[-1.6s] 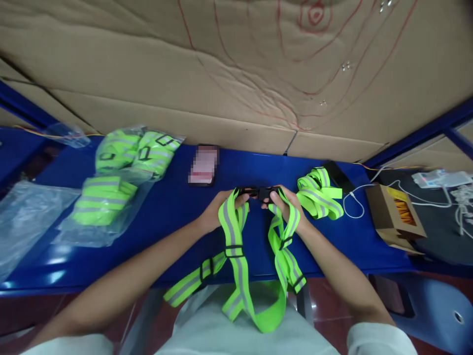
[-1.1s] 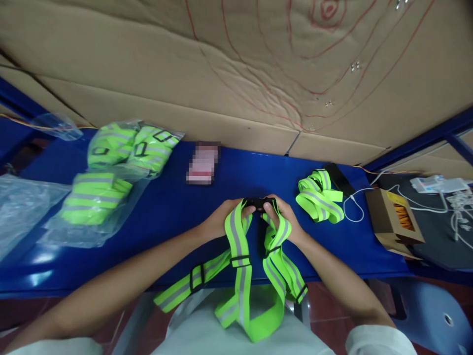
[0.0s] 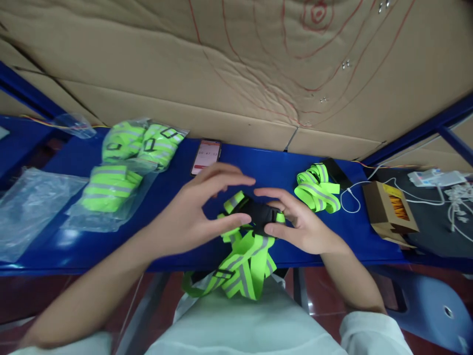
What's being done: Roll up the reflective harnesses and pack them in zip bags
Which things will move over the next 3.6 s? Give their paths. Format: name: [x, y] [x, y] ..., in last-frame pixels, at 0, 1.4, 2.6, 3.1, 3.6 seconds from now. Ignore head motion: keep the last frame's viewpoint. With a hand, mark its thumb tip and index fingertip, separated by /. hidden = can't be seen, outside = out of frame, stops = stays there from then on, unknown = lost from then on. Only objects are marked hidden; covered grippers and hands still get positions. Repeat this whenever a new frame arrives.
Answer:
neon green reflective harness: [248, 245] [258, 193] [266, 188] [247, 179] [264, 193]
left hand: [249, 217]/[253, 184] [256, 148]/[252, 150] [247, 144]/[242, 156] [242, 109]/[242, 128] unknown
right hand: [264, 228]/[254, 193] [284, 155]/[275, 160] [310, 140]/[291, 150] [282, 133]/[256, 133] [282, 129]/[273, 140]

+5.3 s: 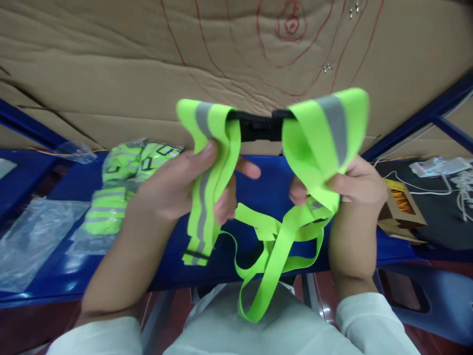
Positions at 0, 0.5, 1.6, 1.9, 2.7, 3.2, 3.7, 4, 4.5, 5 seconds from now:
neon green reflective harness: [277, 187] [254, 197] [244, 196] [244, 199] [250, 202] [248, 201] [250, 195] [253, 190] [255, 190] [249, 193]
left hand: [218, 146]/[246, 173] [249, 140]/[255, 157] [263, 177]/[261, 166] [264, 176]/[265, 156] [263, 209]/[267, 194] [265, 211]/[268, 206] [269, 188]/[269, 184] [272, 198]/[272, 188] [266, 210]/[269, 203] [262, 215]/[265, 208]
right hand: [325, 184]/[304, 186] [264, 145]/[256, 147] [255, 149]/[242, 156] [254, 158]/[245, 143] [261, 156]/[268, 169] [263, 152]/[257, 172] [254, 159]/[256, 163] [262, 149]/[263, 151] [262, 149]/[255, 159] [258, 157]/[247, 168]

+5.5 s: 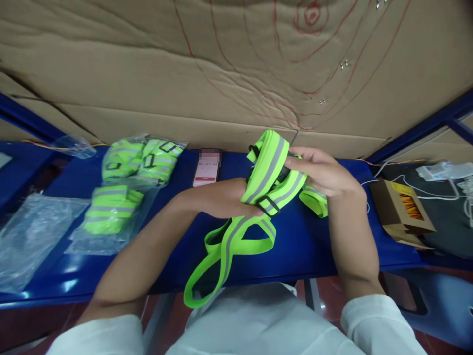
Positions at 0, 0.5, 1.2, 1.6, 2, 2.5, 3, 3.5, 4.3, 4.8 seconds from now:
neon green reflective harness: [265, 192] [262, 187] [256, 197] [262, 197] [268, 192] [262, 192] [266, 189] [266, 193] [255, 204] [263, 195]
left hand: [266, 215]/[272, 212] [262, 210]/[272, 189] [268, 164]/[272, 144] [277, 171]/[273, 146] [294, 204]/[275, 151] [285, 185]/[269, 143] [286, 199]/[281, 185] [282, 207]/[279, 204] [262, 222]/[267, 203] [280, 213]/[281, 201]
right hand: [280, 165]/[270, 160] [285, 158]/[280, 135] [276, 149]/[276, 135] [316, 133]/[288, 142] [292, 136]/[282, 138] [267, 164]/[270, 163] [273, 148]/[275, 157] [265, 153]/[268, 149] [242, 192]/[247, 166] [254, 179]/[254, 158]

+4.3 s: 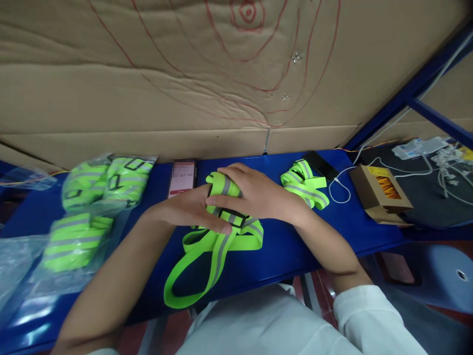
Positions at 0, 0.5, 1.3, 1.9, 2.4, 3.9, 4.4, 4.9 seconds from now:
neon green reflective harness: [225, 212] [232, 201] [234, 199] [240, 196] [229, 192] [245, 181] [258, 179] [277, 154]
left hand: [233, 230]/[240, 209] [251, 218]/[254, 204] [247, 218]/[250, 211] [246, 213]/[247, 210] [242, 203]/[246, 206] [240, 205]/[246, 176] [240, 198]/[241, 189] [238, 178]/[244, 177]
right hand: [206, 203]/[214, 173] [218, 188]/[217, 165] [228, 177]/[233, 181] [238, 152]/[236, 173] [239, 152]/[231, 168] [238, 168]/[246, 170] [254, 154]/[258, 158] [288, 120]/[286, 129]

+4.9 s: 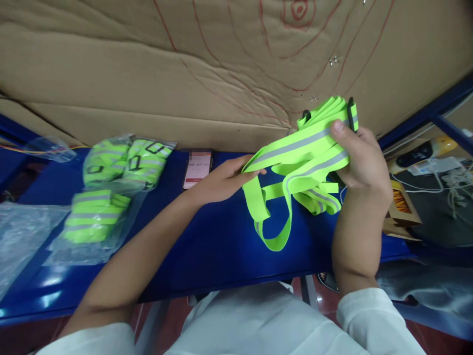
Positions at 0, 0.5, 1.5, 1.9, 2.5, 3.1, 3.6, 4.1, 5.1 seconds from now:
neon green reflective harness: [307, 153] [311, 150] [317, 145] [301, 146] [306, 154] [326, 142] [321, 141] [280, 197] [267, 198]
left hand: [263, 173]/[265, 173] [263, 178]/[272, 165] [274, 189]/[271, 178] [272, 186]/[259, 163] unknown
right hand: [329, 121]/[319, 130] [335, 118]/[326, 125] [340, 110]/[322, 121] [322, 110]/[305, 122] [337, 107]/[311, 112] [358, 109]/[346, 110] [341, 111]/[331, 114] [277, 194]/[273, 186] [258, 196]/[253, 172]

